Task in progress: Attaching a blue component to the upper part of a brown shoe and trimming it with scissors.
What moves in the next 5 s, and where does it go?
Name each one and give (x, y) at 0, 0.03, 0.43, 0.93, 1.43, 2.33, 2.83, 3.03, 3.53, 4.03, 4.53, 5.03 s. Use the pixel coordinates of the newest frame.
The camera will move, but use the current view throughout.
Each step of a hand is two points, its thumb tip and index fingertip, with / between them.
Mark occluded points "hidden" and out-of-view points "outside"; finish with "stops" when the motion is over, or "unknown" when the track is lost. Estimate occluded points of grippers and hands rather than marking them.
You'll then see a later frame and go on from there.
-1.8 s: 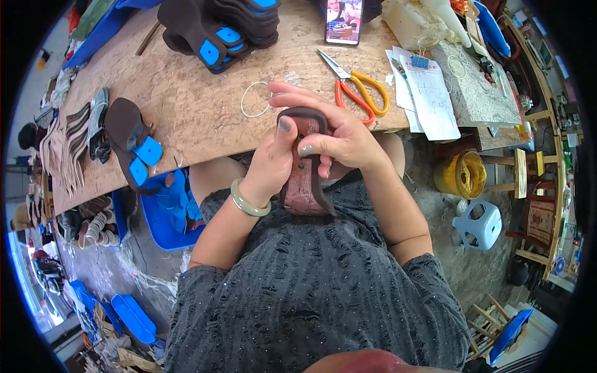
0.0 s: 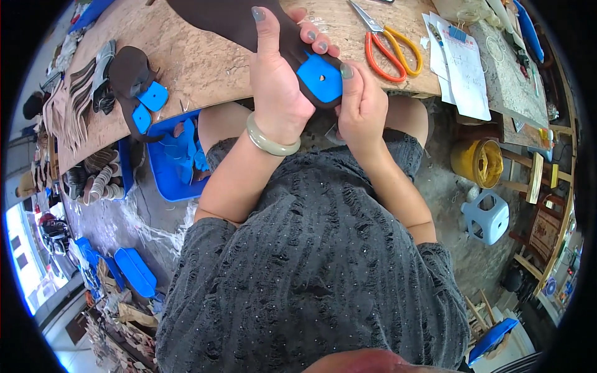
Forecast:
brown shoe insole with blue heel patch: (275, 39) (276, 38) (287, 33) (303, 35) (292, 39) (296, 51) (301, 58) (302, 59) (300, 61) (301, 61) (309, 87) (295, 86)
left hand: (255, 10)/(300, 15) (255, 12)/(298, 17) (250, 5)/(305, 15) (264, 6)/(323, 29) (248, 16)/(312, 29) (259, 34)/(317, 47) (271, 41)/(317, 56) (272, 42)/(320, 57) (273, 45)/(318, 64) (270, 45)/(313, 61) (302, 59)/(312, 60) (243, 37)/(266, 42)
right hand: (347, 64)/(326, 66) (346, 65)/(330, 64) (341, 63)/(322, 74) (332, 64)/(321, 83) (332, 82)/(313, 89) (319, 89)/(308, 85) (296, 95)/(298, 80) (303, 99)/(294, 88) (305, 104)/(297, 101) (308, 105)/(301, 115) (321, 66)/(338, 45) (327, 73)/(323, 59)

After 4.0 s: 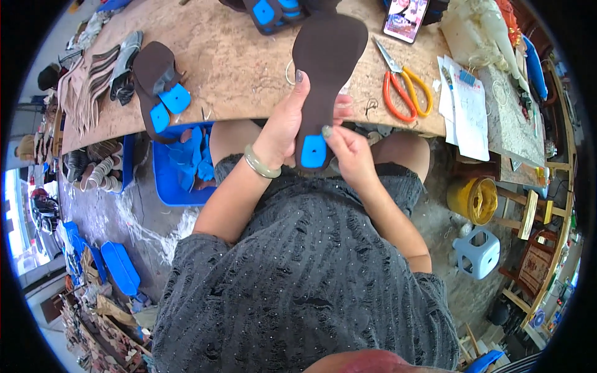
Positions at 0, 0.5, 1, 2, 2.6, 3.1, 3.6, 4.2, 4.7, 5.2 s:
brown shoe insole with blue heel patch: (323, 89) (327, 115) (315, 112) outside stops
brown shoe insole with blue heel patch: (160, 76) (160, 76) (160, 76) (156, 76) (187, 45) (267, 91) (287, 86) (292, 93) (286, 83) (293, 85)
left hand: (302, 70)/(337, 91) (328, 89)/(335, 90) (278, 58)/(297, 67) (142, 93)/(138, 91) (174, 82)/(178, 70) (262, 98)/(265, 74) (285, 83)/(293, 66) (297, 94)/(310, 79) (302, 100)/(314, 79) (314, 115)/(317, 95)
right hand: (325, 132)/(317, 140) (344, 98)/(361, 80) (349, 105)/(346, 91) (180, 90)/(178, 59) (180, 88)/(187, 57) (319, 142)/(324, 100) (336, 138)/(327, 128) (344, 155)/(325, 140) (352, 163)/(347, 142) (333, 120)/(328, 101)

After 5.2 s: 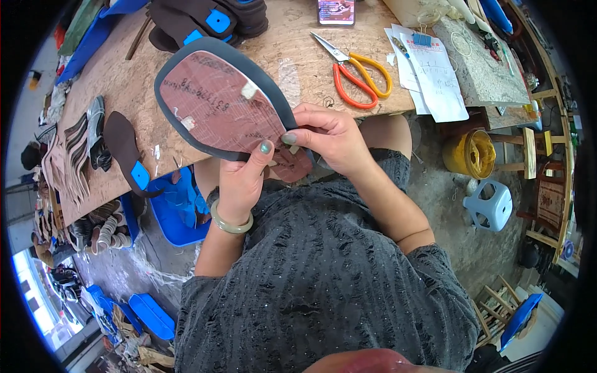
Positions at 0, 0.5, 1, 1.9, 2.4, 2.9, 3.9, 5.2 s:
brown shoe insole with blue heel patch: (241, 117) (240, 114) (254, 109) (232, 109) (217, 116) (205, 111) (278, 135) (274, 147)
left hand: (266, 142)/(265, 120) (258, 120)/(264, 110) (267, 132)/(276, 127) (243, 115)/(253, 89) (229, 119)/(241, 96) (249, 127)/(254, 122) (271, 148)/(275, 132) (281, 110)/(292, 106)
right hand: (289, 138)/(278, 121) (279, 154)/(275, 118) (282, 138)/(281, 136) (295, 116)/(285, 115) (286, 134)/(278, 134) (276, 141)/(268, 141) (282, 141)/(278, 131) (303, 88)/(297, 78)

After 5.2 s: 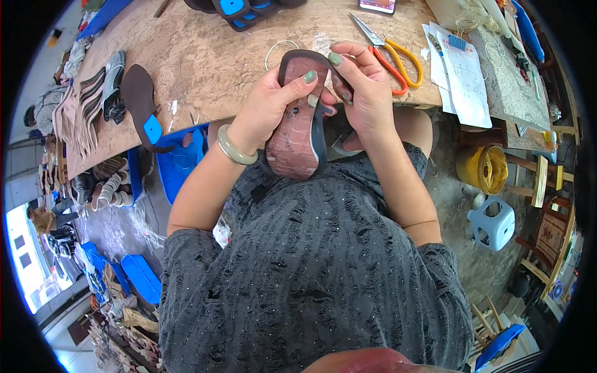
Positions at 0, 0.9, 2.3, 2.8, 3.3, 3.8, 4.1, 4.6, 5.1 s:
brown shoe insole with blue heel patch: (300, 114) (305, 107) (302, 127) (306, 123) (310, 124) (317, 127) stops
left hand: (314, 77)/(325, 77) (306, 66)/(321, 62) (302, 86)/(303, 65) (304, 86)/(304, 67) (315, 88)/(318, 84) (321, 91)/(320, 91) (322, 93)/(321, 94) (321, 91)/(324, 94) (312, 83)/(326, 82)
right hand: (339, 60)/(334, 50) (324, 80)/(316, 73) (320, 100)/(315, 102) (320, 99)/(319, 99) (327, 109)/(322, 110) (330, 113)/(329, 115) (333, 112)/(330, 117) (326, 120)/(330, 119) (319, 117)/(318, 109)

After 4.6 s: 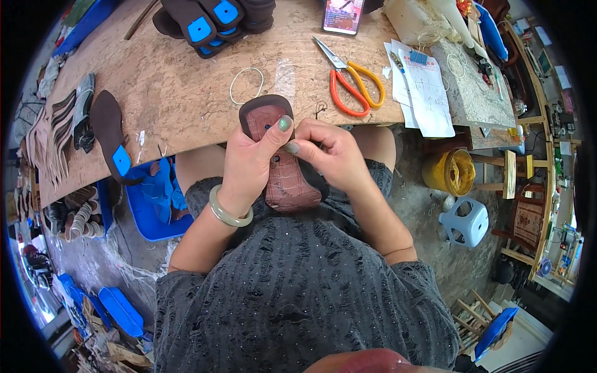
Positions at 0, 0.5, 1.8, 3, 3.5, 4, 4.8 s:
brown shoe insole with blue heel patch: (283, 156) (281, 154) (283, 130) (277, 133) (282, 136) (276, 134) (289, 139)
left hand: (285, 122)/(288, 123) (276, 114)/(289, 111) (276, 124)/(280, 108) (276, 107)/(290, 103) (274, 108)/(286, 104) (270, 102)/(282, 97) (290, 119)/(297, 110)
right hand: (291, 148)/(295, 146) (284, 147)/(282, 139) (305, 156)/(299, 145) (290, 139)/(288, 111) (309, 143)/(310, 115) (293, 162)/(292, 137) (292, 161)/(286, 154)

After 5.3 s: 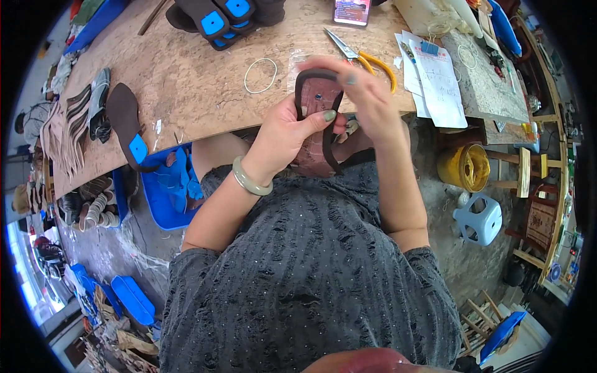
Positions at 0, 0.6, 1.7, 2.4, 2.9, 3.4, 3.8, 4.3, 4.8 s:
brown shoe insole with blue heel patch: (317, 128) (309, 133) (320, 156) (259, 57) (263, 63) (270, 63) (265, 68) (267, 72) (259, 71)
left hand: (329, 111)/(334, 103) (322, 110)/(329, 105) (222, 147)/(290, 114) (252, 58)/(289, 55) (270, 68)/(289, 56) unknown
right hand: (334, 76)/(316, 68) (315, 81)/(300, 55) (367, 235)/(325, 155) (328, 120)/(325, 102) (308, 91)/(300, 83) (301, 90)/(294, 98) (310, 103)/(300, 98) (315, 102)/(293, 109) (315, 108)/(293, 105)

